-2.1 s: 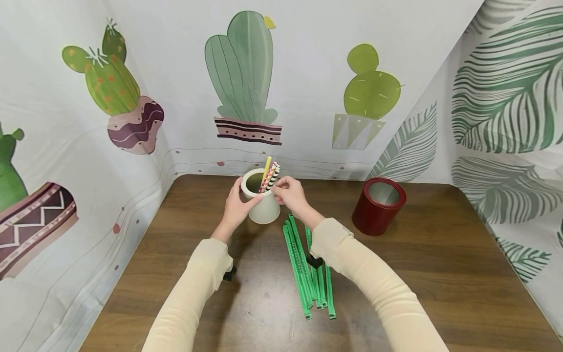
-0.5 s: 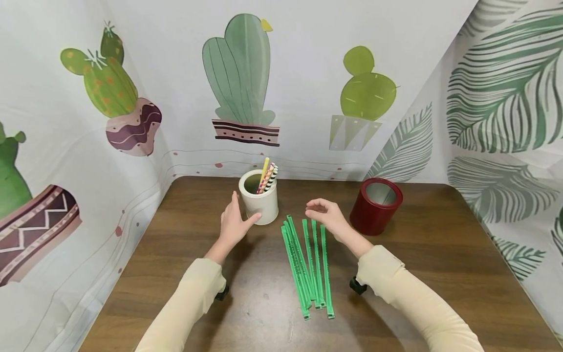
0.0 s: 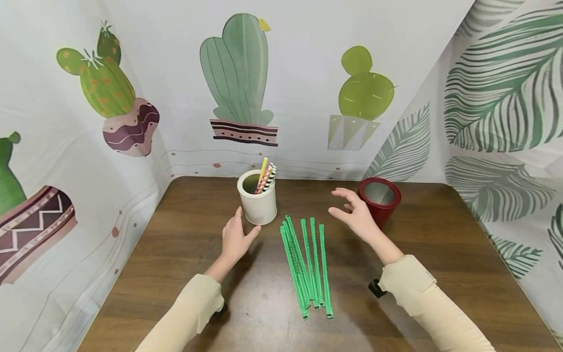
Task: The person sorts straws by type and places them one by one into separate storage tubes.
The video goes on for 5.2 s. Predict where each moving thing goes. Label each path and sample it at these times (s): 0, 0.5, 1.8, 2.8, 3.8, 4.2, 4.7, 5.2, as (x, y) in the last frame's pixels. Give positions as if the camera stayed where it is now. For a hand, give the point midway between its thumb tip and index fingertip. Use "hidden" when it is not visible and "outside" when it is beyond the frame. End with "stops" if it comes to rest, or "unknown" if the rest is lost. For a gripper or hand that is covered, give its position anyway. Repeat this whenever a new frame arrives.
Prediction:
left hand: (251, 217) (262, 231) (283, 244) (285, 241) (287, 239) (287, 238) (290, 239) (295, 234)
right hand: (333, 201) (377, 190) (393, 196) stops

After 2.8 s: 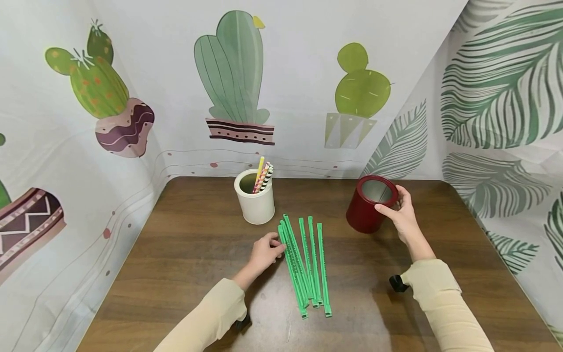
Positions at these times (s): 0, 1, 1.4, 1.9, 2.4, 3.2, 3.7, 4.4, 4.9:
green wrapped straw: (292, 271) (292, 270) (287, 271) (286, 270) (291, 265) (301, 240) (308, 207) (318, 166) (336, 158)
left hand: (282, 240) (285, 238) (285, 237) (287, 239) (293, 233) (298, 212) (301, 181) (306, 143) (323, 141)

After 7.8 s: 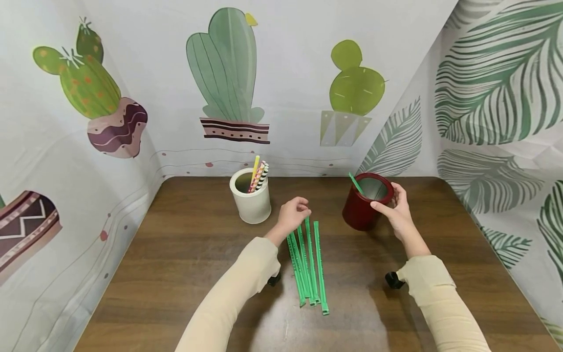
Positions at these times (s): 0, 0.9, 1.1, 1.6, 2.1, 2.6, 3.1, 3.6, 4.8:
green wrapped straw with dark lettering: (295, 264) (295, 264) (295, 264) (295, 264) (292, 262) (286, 263) (279, 265) (278, 267) (289, 246)

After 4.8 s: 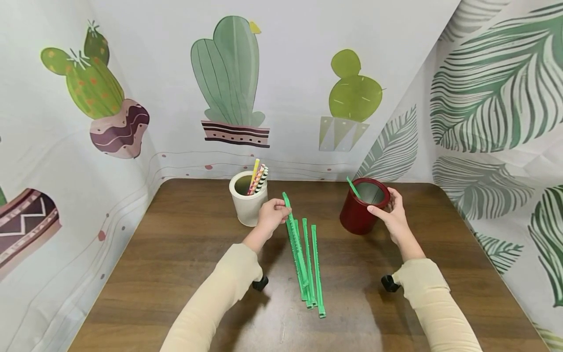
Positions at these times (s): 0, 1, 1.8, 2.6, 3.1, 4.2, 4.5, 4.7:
green wrapped straw with dark lettering: (296, 241) (320, 212) (332, 172) (343, 176) (354, 187) stops
left hand: (290, 208) (312, 177) (315, 147) (326, 154) (338, 167) (345, 194) (331, 205) (319, 213)

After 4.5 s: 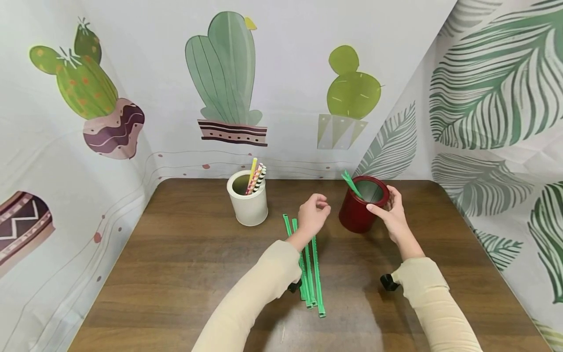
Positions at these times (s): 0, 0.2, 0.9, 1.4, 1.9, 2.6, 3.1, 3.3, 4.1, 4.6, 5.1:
green wrapped straw: (289, 231) (289, 231) (289, 231) (289, 231) (294, 256) (291, 256) (290, 256) (290, 256) (301, 246) (309, 230) (315, 203)
left hand: (330, 204) (318, 212) (295, 226) (292, 231) (291, 231) (289, 229) (290, 231) (291, 230) (295, 220) (298, 207) (299, 185)

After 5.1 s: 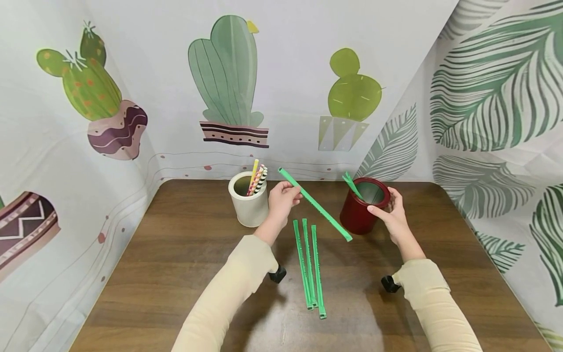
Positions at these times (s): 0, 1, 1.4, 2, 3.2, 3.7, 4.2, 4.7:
green wrapped straw: (316, 204) (323, 169) (331, 169) (348, 181) (355, 190) stops
left hand: (300, 187) (308, 156) (319, 155) (339, 169) (353, 189) (330, 201) (314, 211) (303, 220)

